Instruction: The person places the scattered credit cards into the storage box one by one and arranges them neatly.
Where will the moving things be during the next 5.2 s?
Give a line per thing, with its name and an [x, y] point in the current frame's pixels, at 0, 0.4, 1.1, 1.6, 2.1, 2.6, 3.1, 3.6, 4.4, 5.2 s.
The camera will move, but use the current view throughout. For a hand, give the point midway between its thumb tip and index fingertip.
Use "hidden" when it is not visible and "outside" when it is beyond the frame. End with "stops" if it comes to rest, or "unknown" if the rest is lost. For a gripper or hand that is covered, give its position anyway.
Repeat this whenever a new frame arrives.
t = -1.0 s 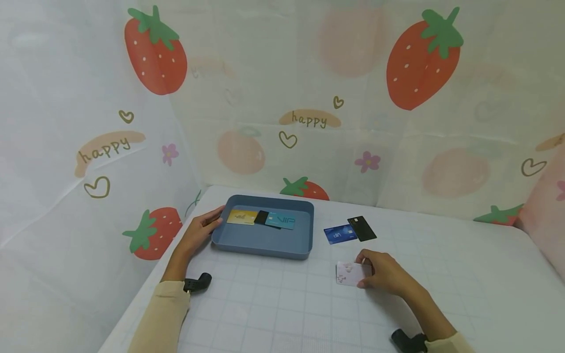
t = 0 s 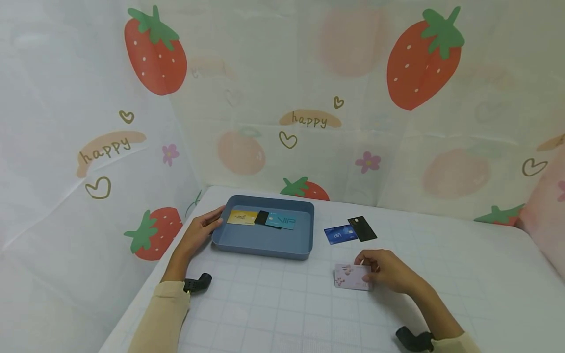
pale pink floral card: [351, 277] [350, 276] [338, 269] [327, 271] [313, 267] [300, 261] [294, 246] [289, 232] [275, 222] [262, 226]
right hand: [350, 265] [349, 264] [339, 260] [328, 260] [315, 255] [305, 251] [299, 237] [295, 225] [281, 215] [269, 219]

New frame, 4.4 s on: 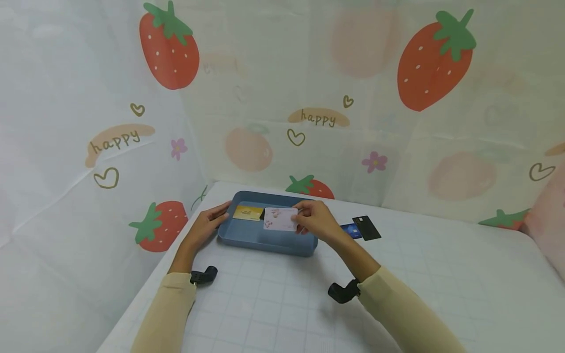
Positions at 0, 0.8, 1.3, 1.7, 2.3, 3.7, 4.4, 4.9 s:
pale pink floral card: [281, 219] [268, 223] [262, 227] [257, 229] [253, 229] [248, 228] [243, 227] [241, 227]
right hand: [287, 212] [274, 216] [269, 220] [264, 221] [261, 222] [259, 222] [255, 219] [253, 218]

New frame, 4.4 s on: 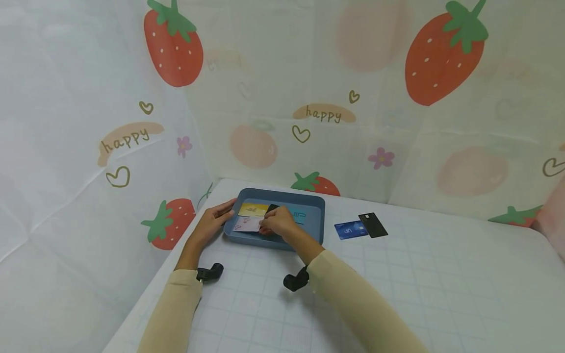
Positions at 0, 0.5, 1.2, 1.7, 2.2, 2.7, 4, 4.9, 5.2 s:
right hand: [260, 217] [258, 216] [259, 217] [257, 219] [258, 220] [258, 219] [272, 225] [297, 232] [304, 233]

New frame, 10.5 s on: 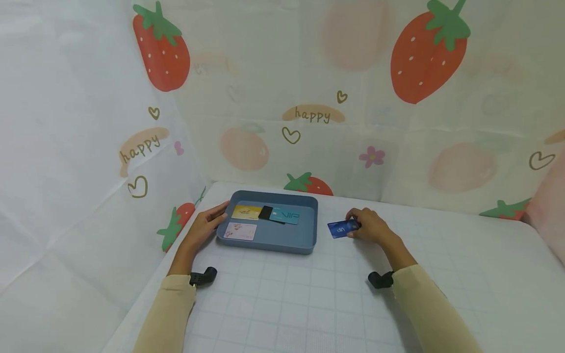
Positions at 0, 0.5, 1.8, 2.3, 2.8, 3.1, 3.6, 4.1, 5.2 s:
dark blue VIP card: [343, 228] [344, 228] [348, 227] [348, 230] [345, 229] [344, 226] [340, 223] [335, 223] [312, 230]
right hand: [339, 223] [340, 224] [347, 221] [347, 223] [346, 221] [345, 219] [341, 216] [335, 215] [315, 221]

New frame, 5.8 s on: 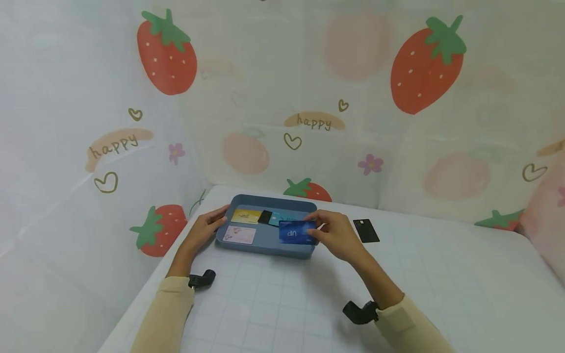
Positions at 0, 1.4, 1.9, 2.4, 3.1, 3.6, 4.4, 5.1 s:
dark blue VIP card: [298, 232] [286, 224] [281, 229] [275, 233] [272, 236] stops
right hand: [300, 223] [288, 215] [283, 220] [278, 224] [276, 226] stops

